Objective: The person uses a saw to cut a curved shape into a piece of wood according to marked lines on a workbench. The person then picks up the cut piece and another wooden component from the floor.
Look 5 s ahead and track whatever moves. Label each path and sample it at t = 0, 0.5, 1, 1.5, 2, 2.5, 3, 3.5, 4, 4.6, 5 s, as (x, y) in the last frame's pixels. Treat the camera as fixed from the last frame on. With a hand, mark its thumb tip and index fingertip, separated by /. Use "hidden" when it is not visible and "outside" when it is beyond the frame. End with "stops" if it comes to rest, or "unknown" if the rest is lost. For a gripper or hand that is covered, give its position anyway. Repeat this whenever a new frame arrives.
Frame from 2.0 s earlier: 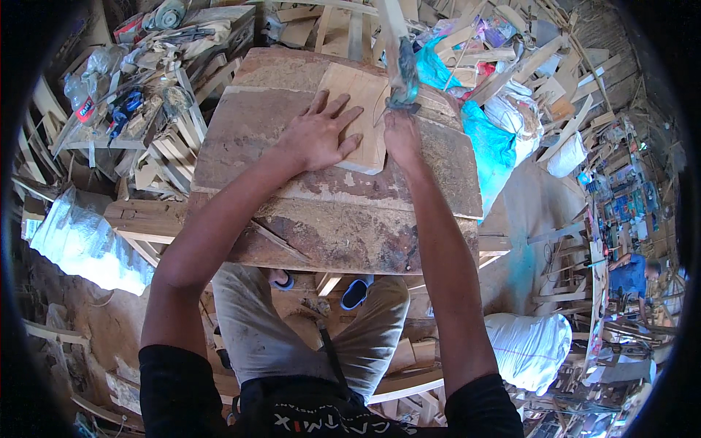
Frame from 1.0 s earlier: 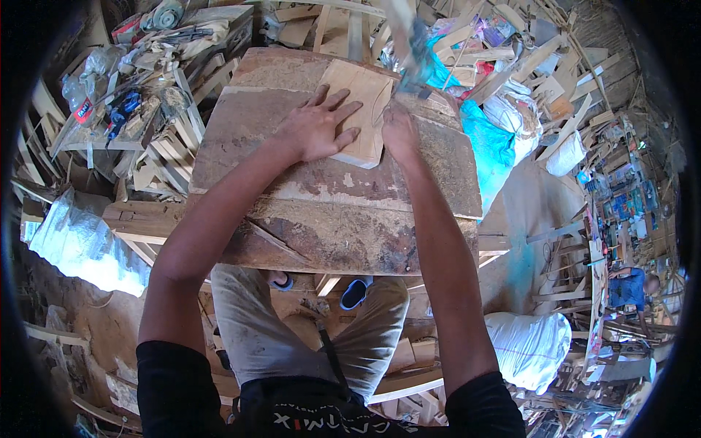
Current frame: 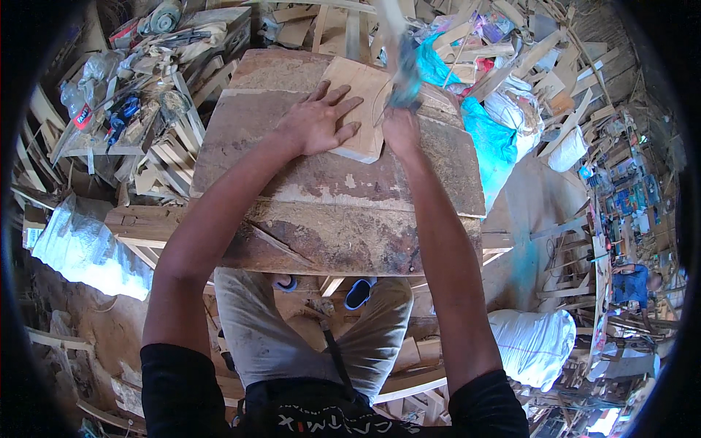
wooden board with curved marked lines: (356, 108) (356, 106) (353, 106) (348, 104) (345, 102) (352, 100) (354, 100) (347, 99) (354, 95) stops
right hand: (386, 112)/(386, 115) (389, 103)/(388, 103) (386, 104)/(387, 105) (383, 109)/(381, 105) (380, 106)/(381, 99) (382, 100)/(386, 97) (380, 97)/(384, 101) (371, 96)/(377, 96) (380, 95)/(385, 93) (373, 91)/(381, 90) (373, 93)/(379, 92)

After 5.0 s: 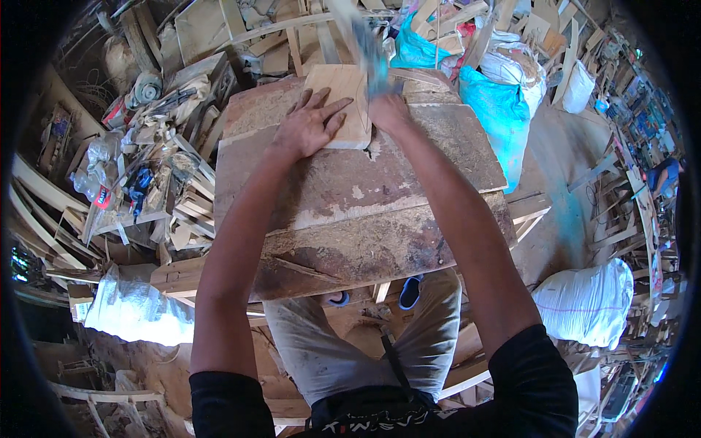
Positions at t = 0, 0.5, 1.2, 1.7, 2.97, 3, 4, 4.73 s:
wooden board with curved marked lines: (337, 105) (336, 106) (339, 103) (334, 102) (333, 109) (313, 122) (290, 235) (394, 234)
narrow curved wood offcut: hidden hidden hidden hidden (380, 118) (362, 125) hidden hidden
left hand: (341, 117)/(345, 98) (339, 115)/(344, 96) (343, 113)/(348, 94) (339, 112)/(344, 95) (312, 143)/(313, 121) (308, 146)/(307, 124) (288, 191)/(267, 199) (343, 137)/(329, 114)
right hand: (360, 98)/(367, 94) (357, 101)/(364, 93) (363, 98)/(369, 94) (354, 95)/(364, 88) (360, 90)/(374, 70) (358, 97)/(369, 76) (451, 249)/(462, 215) (398, 310)/(402, 251)

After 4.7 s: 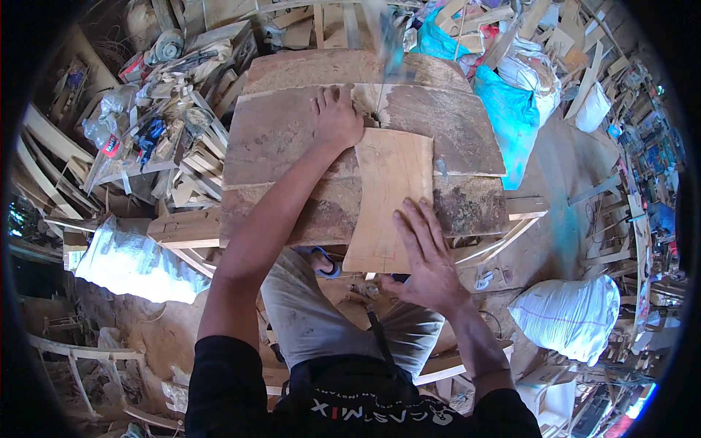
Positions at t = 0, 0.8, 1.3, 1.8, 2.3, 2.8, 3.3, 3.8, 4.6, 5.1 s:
wooden board with curved marked lines: (393, 200) (401, 176) (402, 172) (406, 170) (408, 171) (406, 166) (405, 163) (404, 162) (404, 159) (402, 155)
left hand: (356, 107)/(346, 85) (361, 91)/(353, 76) (365, 90)/(354, 78) (366, 90)/(356, 77) (364, 89)/(354, 76) (366, 89)/(355, 74) (363, 89)/(354, 72) stops
right hand: (389, 273)/(400, 214) (391, 250)/(406, 180) (391, 245)/(407, 177) (402, 244)/(414, 174) unknown

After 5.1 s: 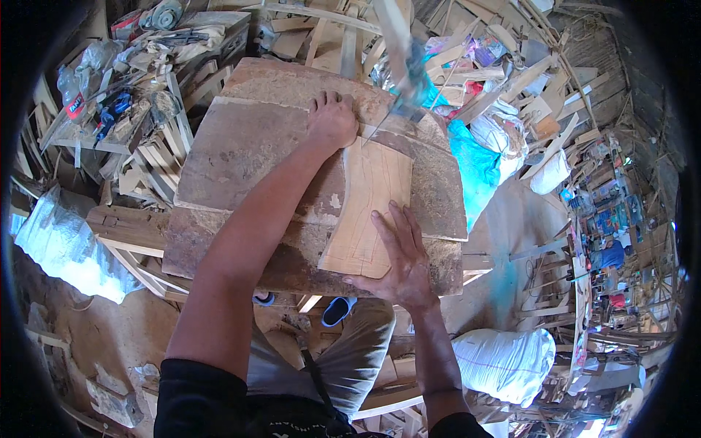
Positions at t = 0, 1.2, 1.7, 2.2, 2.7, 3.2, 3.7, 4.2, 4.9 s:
wooden board with curved marked lines: (371, 205) (371, 199) (370, 197) (370, 196) (368, 194) (369, 191) (367, 189) (367, 187) (364, 184)
left hand: (348, 118)/(346, 100) (348, 114)/(347, 96) (350, 112)/(345, 95) (348, 111)/(348, 92) (350, 108)/(345, 92) (352, 109)/(347, 91) (352, 108)/(347, 89) (353, 106)/(349, 87) (355, 101)/(351, 83)
right hand: (351, 279)/(378, 215) (349, 273)/(377, 208) (346, 270)/(376, 206) (347, 265)/(376, 203) unknown

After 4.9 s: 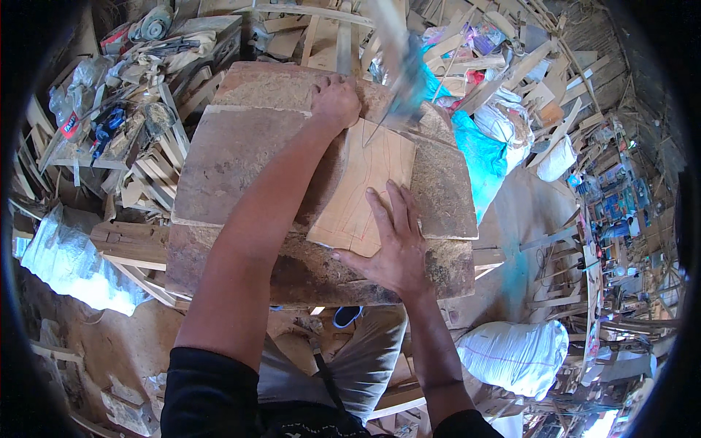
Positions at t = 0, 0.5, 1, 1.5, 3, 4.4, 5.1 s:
wooden board with curved marked lines: (368, 185) (365, 183) (364, 183) (364, 181) (362, 174) (356, 172) (362, 172)
left hand: (353, 99)/(348, 80) (352, 96)/(347, 83) (354, 94)/(350, 80) (356, 91)/(354, 79) (370, 94)/(370, 81) (373, 102)/(377, 97) (356, 101)/(369, 94)
right hand: (339, 254)/(373, 192) (334, 250)/(370, 189) (330, 246)/(370, 185) (327, 241)/(368, 184) (311, 222)/(362, 176) (317, 227)/(359, 175) (368, 193)/(384, 175)

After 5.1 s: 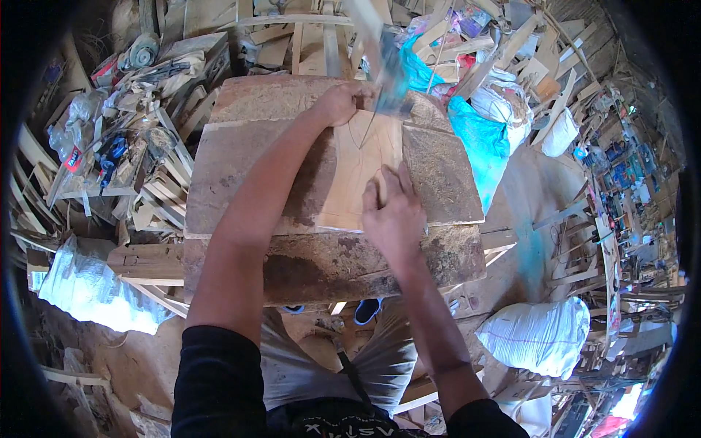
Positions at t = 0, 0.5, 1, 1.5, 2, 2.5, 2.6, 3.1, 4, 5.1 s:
wooden board with curved marked lines: (365, 170) (365, 167) (370, 165) (370, 162) (370, 160) (369, 157) (368, 158) (372, 154) (370, 162) (370, 153)
left hand: (351, 102)/(362, 92) (342, 99)/(356, 85) (346, 97)/(360, 87) (344, 98)/(361, 87) (346, 97)/(362, 85) (342, 95)/(357, 84) (344, 95)/(359, 84) (347, 93)/(362, 82) (373, 116)/(378, 109) (343, 108)/(350, 97)
right hand: (372, 189)/(386, 170) (376, 185)/(383, 167) (382, 182)/(388, 164) (384, 177)/(387, 160) (386, 176)/(389, 158) (382, 173)/(387, 155) (383, 173)/(387, 154) (384, 169)/(388, 152) (383, 167)/(397, 145) (388, 149)/(389, 126)

